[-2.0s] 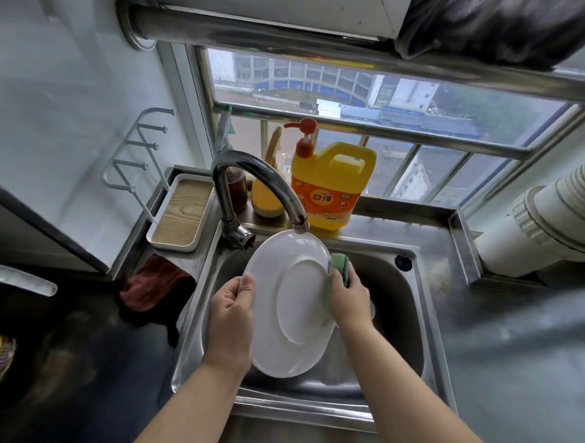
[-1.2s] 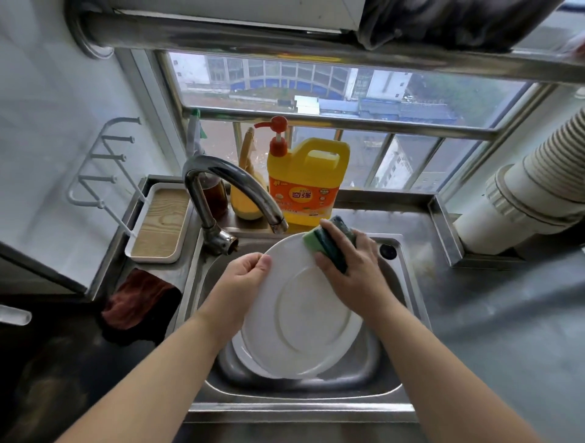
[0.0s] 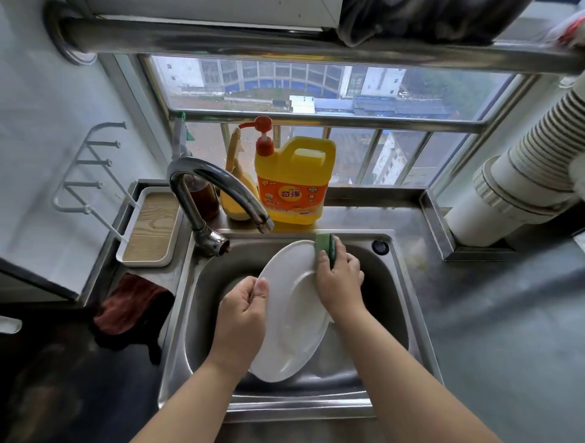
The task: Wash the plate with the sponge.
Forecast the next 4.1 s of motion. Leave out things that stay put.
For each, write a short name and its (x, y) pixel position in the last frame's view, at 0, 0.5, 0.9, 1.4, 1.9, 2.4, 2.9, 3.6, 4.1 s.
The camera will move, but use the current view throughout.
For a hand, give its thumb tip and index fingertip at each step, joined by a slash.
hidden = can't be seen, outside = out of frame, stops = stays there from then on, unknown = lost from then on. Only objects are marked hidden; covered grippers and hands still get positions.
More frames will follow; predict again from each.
white plate: (290, 309) (284, 296) (303, 311) (305, 308) (295, 309) (276, 289) (297, 298) (289, 300) (292, 305)
green sponge: (325, 248) (335, 290) (348, 259) (293, 259) (301, 250) (337, 270) (291, 265) (286, 266) (310, 262)
left hand: (262, 277)/(266, 304) (243, 264)/(256, 284) (252, 287)/(274, 289) (268, 266)/(282, 279) (256, 272)/(273, 284) (225, 263)/(240, 269) (249, 270)/(267, 277) (240, 274)/(254, 281) (242, 279)/(256, 286)
right hand: (324, 250)/(337, 234) (336, 283)/(341, 277) (335, 263)/(343, 237) (282, 270)/(293, 232) (290, 255)/(304, 225) (333, 272)/(347, 255) (284, 277)/(295, 242) (280, 282)/(284, 247) (307, 272)/(311, 240)

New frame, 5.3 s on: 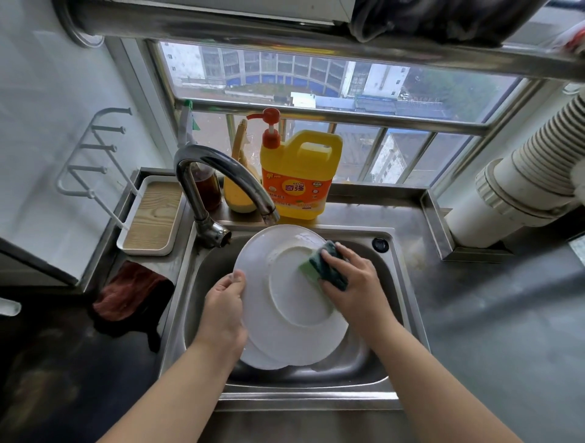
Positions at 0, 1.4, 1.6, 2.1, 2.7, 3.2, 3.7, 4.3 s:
white plate: (292, 295) (279, 299) (277, 290) (261, 307) (287, 304) (269, 308) (265, 311) (257, 305)
green sponge: (324, 265) (346, 320) (347, 322) (310, 346) (326, 359) (359, 337) (333, 289) (337, 290)
left hand: (243, 269)/(255, 276) (238, 264)/(251, 273) (261, 272)/(257, 291) (257, 311)/(250, 317) (248, 325)/(254, 326) (232, 326)/(233, 316) (229, 328)/(230, 316) (219, 321)/(217, 310)
right hand: (321, 280)/(322, 248) (341, 329)/(339, 291) (340, 322)/(347, 254) (306, 347)/(296, 320) (323, 363)/(310, 329) (349, 334)/(359, 313) (329, 291)/(338, 279) (329, 303)/(328, 302)

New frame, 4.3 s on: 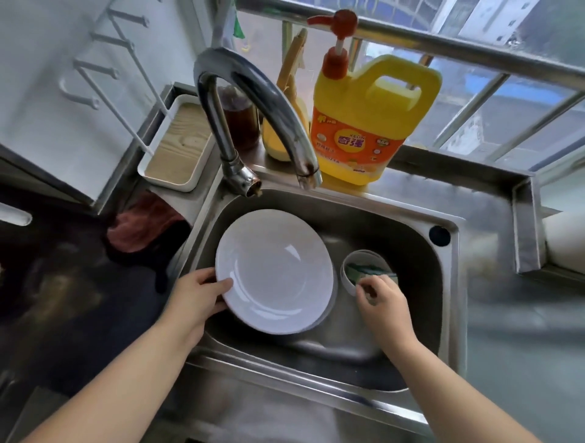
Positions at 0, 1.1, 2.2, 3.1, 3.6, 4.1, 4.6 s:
white plate: (274, 271) (182, 316) (190, 397) (275, 286) (280, 276) (260, 368) (260, 368)
white plate with yellow stain: (325, 312) (303, 285) (388, 296) (408, 316) (376, 304) (330, 283) (294, 276)
left hand: (230, 279)/(231, 266) (158, 307)/(157, 296) (190, 295)/(186, 280) (250, 272)/(247, 266) (254, 268)/(257, 264) (268, 268)/(266, 270) (245, 290)/(247, 282)
right hand: (356, 288)/(356, 287) (321, 301)/(330, 302) (445, 306)/(446, 320) (461, 358)/(457, 356) (424, 345)/(422, 343) (366, 319)/(362, 319) (330, 301)/(329, 301)

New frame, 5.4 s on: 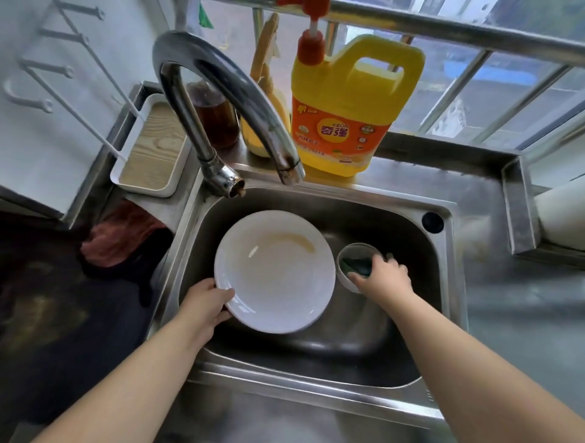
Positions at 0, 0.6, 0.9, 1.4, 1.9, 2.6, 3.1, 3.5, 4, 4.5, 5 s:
white plate with yellow stain: (274, 271) (302, 277) (307, 270) (311, 252) (311, 250) (304, 267) (319, 274) (301, 264) (297, 265) (296, 272) (309, 254)
green sponge: (358, 266) (317, 289) (300, 312) (290, 302) (295, 308) (352, 302) (317, 302) (348, 293) (352, 287) (367, 282) (316, 311)
left hand: (232, 291)/(235, 281) (256, 297)/(262, 287) (260, 291)/(266, 282) (265, 276)/(272, 264) (262, 268)/(271, 260) (242, 253)/(252, 252) (297, 295)/(301, 256) (257, 300)/(268, 257) (254, 294)/(266, 256) (245, 294)/(263, 261) (256, 283)/(271, 249)
right hand: (352, 273)/(373, 257) (315, 306)/(325, 261) (309, 338)/(289, 297) (300, 332)/(287, 280) (305, 338)/(290, 283) (355, 340)/(351, 292) (306, 325)/(314, 297) (344, 310)/(346, 281) (353, 299)/(349, 266) (367, 301)/(356, 269) (317, 335)/(308, 296)

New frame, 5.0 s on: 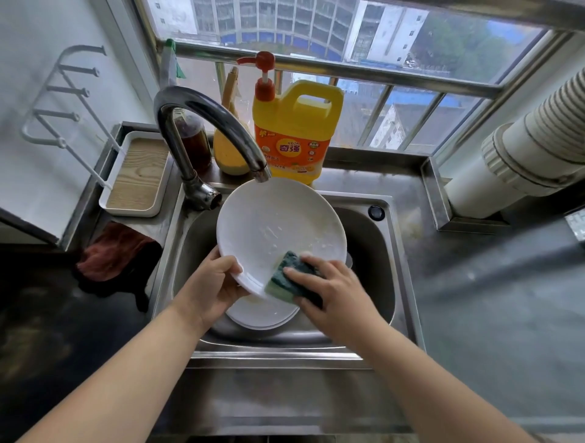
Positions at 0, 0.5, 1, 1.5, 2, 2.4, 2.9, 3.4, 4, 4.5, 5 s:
white plate with yellow stain: (282, 240) (291, 256) (295, 261) (277, 248) (282, 245) (289, 238) (277, 242) (268, 243) (271, 249) (282, 258) (282, 257)
green sponge: (292, 279) (303, 274) (268, 262) (331, 241) (311, 271) (308, 258) (308, 264) (312, 266) (324, 260) (327, 253) (309, 275)
left hand: (242, 269)/(251, 240) (250, 280)/(262, 249) (260, 282)/(273, 249) (244, 278)/(251, 243) (239, 262)/(251, 238) (259, 250)/(263, 225) (251, 273)/(256, 233) (241, 270)/(246, 233) (230, 257)/(243, 231) (236, 257)/(250, 234) (239, 239)/(260, 232)
right hand: (295, 297)/(285, 274) (307, 291)/(293, 264) (267, 281)/(260, 251) (333, 253)/(326, 230) (305, 308)/(307, 265) (316, 279)/(311, 254) (309, 278)/(305, 254) (312, 277)/(306, 250) (327, 269)/(320, 242) (323, 263)/(321, 237) (317, 302)/(304, 264)

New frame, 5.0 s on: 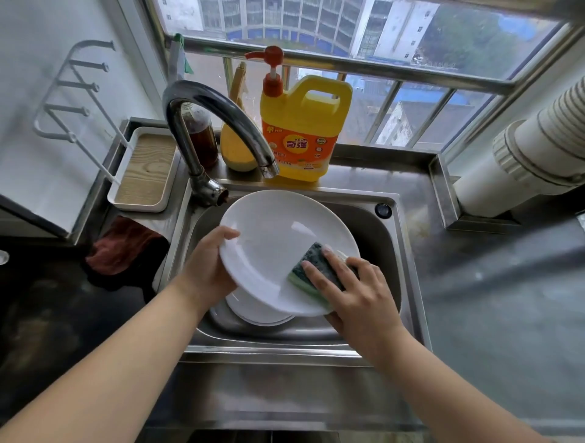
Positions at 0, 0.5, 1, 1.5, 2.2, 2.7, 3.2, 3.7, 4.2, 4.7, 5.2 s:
white plate with yellow stain: (289, 253) (285, 246) (275, 248) (275, 245) (272, 250) (292, 243) (286, 246) (293, 260) (301, 265) (270, 247) (271, 236)
green sponge: (315, 271) (299, 272) (310, 264) (309, 269) (329, 252) (302, 260) (310, 263) (327, 239) (275, 249) (333, 251) (307, 279)
left hand: (246, 234)/(267, 228) (258, 278)/(264, 235) (244, 279)/(252, 238) (240, 269)/(250, 228) (226, 249)/(242, 229) (281, 265)/(288, 239) (258, 273)/(265, 232) (255, 284)/(266, 245) (263, 288)/(281, 246) (240, 278)/(245, 235) (236, 266)/(243, 231)
right hand: (323, 299)/(311, 260) (305, 294)/(297, 267) (323, 281)/(304, 253) (320, 284)/(302, 258) (325, 270)/(319, 238) (307, 283)/(298, 258) (308, 277)/(306, 244) (329, 256)/(327, 225) (282, 270)/(270, 238) (335, 264)/(328, 239) (316, 304)/(300, 272)

